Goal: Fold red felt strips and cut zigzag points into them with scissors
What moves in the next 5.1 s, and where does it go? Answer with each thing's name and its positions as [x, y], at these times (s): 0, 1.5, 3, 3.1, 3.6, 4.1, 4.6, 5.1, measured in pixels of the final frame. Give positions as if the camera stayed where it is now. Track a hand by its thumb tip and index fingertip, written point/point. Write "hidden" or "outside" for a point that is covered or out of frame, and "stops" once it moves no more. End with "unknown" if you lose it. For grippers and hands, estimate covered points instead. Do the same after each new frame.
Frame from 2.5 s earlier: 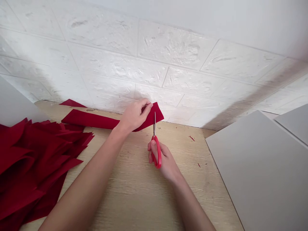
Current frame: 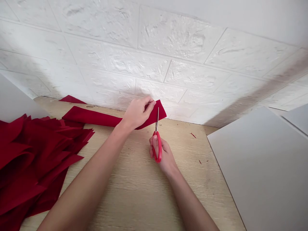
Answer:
red-handled scissors: [157, 135] [160, 134] [164, 133] [163, 133] [164, 132] [164, 133] [164, 132] [170, 130]
left hand: [154, 102]/[151, 109] [159, 105]/[154, 113] [162, 111]/[159, 118] [162, 111]/[159, 118] [162, 111]/[158, 117] [162, 111]/[158, 118] stops
right hand: [153, 132]/[154, 148] [156, 131]/[157, 147] [160, 130]/[157, 145] [160, 130]/[156, 145] [158, 129]/[158, 146] [161, 129]/[158, 145] [162, 128]/[159, 146] [167, 126]/[163, 142]

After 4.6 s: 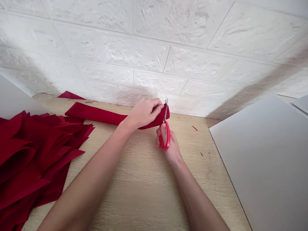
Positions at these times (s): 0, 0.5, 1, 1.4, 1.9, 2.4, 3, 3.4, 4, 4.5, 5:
red-handled scissors: [165, 124] [170, 122] [173, 122] [179, 121] [177, 124] [176, 123] [177, 124] [166, 125] stops
left hand: [162, 105]/[159, 112] [162, 106]/[159, 113] [163, 105]/[160, 111] [165, 105]/[163, 110] [168, 110]/[166, 114] [167, 109]/[164, 114] [169, 110]/[166, 115] [168, 106]/[166, 112] [168, 106]/[165, 112] stops
right hand: [162, 120]/[160, 139] [167, 118]/[164, 135] [169, 120]/[168, 135] [162, 122]/[163, 124] [161, 126]/[162, 129] [160, 125]/[162, 128] [162, 126]/[163, 130] [159, 124]/[157, 134] [161, 124]/[158, 135] stops

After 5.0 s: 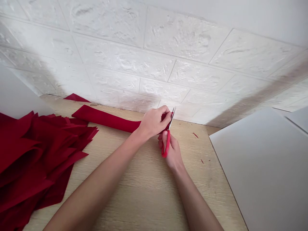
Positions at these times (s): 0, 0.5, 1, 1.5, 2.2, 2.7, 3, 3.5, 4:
red-handled scissors: [168, 132] [169, 132] [169, 132] [170, 131] [170, 131] [169, 131] [172, 130] [171, 130] [178, 130]
right hand: [164, 130]/[160, 142] [164, 130]/[160, 142] [164, 130]/[162, 143] [166, 128]/[165, 144] [166, 128]/[165, 144] [165, 127]/[164, 144] [168, 126]/[165, 142] [167, 127]/[165, 143] [165, 128]/[165, 134]

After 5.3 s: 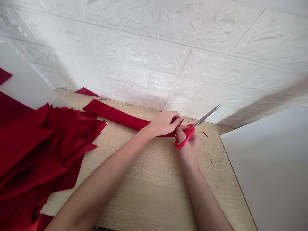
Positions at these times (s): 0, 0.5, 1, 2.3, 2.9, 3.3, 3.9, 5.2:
red-handled scissors: [193, 128] [188, 128] [188, 127] [187, 127] [185, 128] [179, 131] stops
left hand: [181, 119]/[178, 124] [177, 120]/[175, 125] [174, 117]/[172, 122] [176, 120]/[175, 125] [176, 117]/[174, 120] [179, 108]/[179, 113] [177, 107]/[175, 112] [175, 107]/[173, 113]
right hand: [177, 126]/[177, 131] [173, 127]/[174, 131] [174, 125]/[174, 131] [174, 130]/[174, 132] [177, 127]/[174, 137] [173, 129]/[173, 142] [171, 129]/[173, 144] [172, 127]/[174, 146]

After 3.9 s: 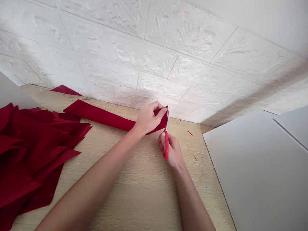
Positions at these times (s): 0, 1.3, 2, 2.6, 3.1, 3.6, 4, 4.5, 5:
red-handled scissors: [166, 132] [166, 133] [169, 131] [182, 129] [193, 129] [192, 127] [195, 128] stops
long red felt strip: [116, 121] [117, 121] [116, 121] [120, 123] [120, 123] [120, 124] [121, 124] [122, 126] [123, 130]
left hand: [165, 109]/[164, 114] [164, 109]/[162, 114] [163, 109]/[161, 114] [171, 116]/[168, 121] [169, 114]/[170, 119] [166, 140]/[174, 132] [149, 141]/[152, 130] [147, 138]/[153, 130] [155, 158]/[151, 141]
right hand: [160, 131]/[162, 145] [161, 129]/[163, 147] [166, 127]/[163, 144] [167, 129]/[166, 131] [185, 124]/[176, 129] [184, 122]/[178, 130] [187, 122]/[180, 128] [187, 122]/[179, 128] [191, 121]/[181, 129]

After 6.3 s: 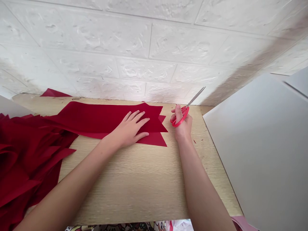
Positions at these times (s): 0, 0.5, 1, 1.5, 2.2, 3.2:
red-handled scissors: [186, 108] [186, 108] [176, 121] [182, 121] stops
long red felt strip: [110, 121] [109, 121] [108, 123] [110, 123] [111, 125] [140, 127]
left hand: [148, 132]/[149, 120] [139, 114]/[144, 111] [142, 144]/[145, 135] [144, 143]/[148, 134] [129, 118]/[131, 113] [160, 144]/[170, 129]
right hand: [178, 103]/[172, 112] [177, 103]/[172, 113] [173, 124]/[179, 131] [183, 124]/[188, 125] [162, 134]/[161, 133] [168, 132]/[165, 136]

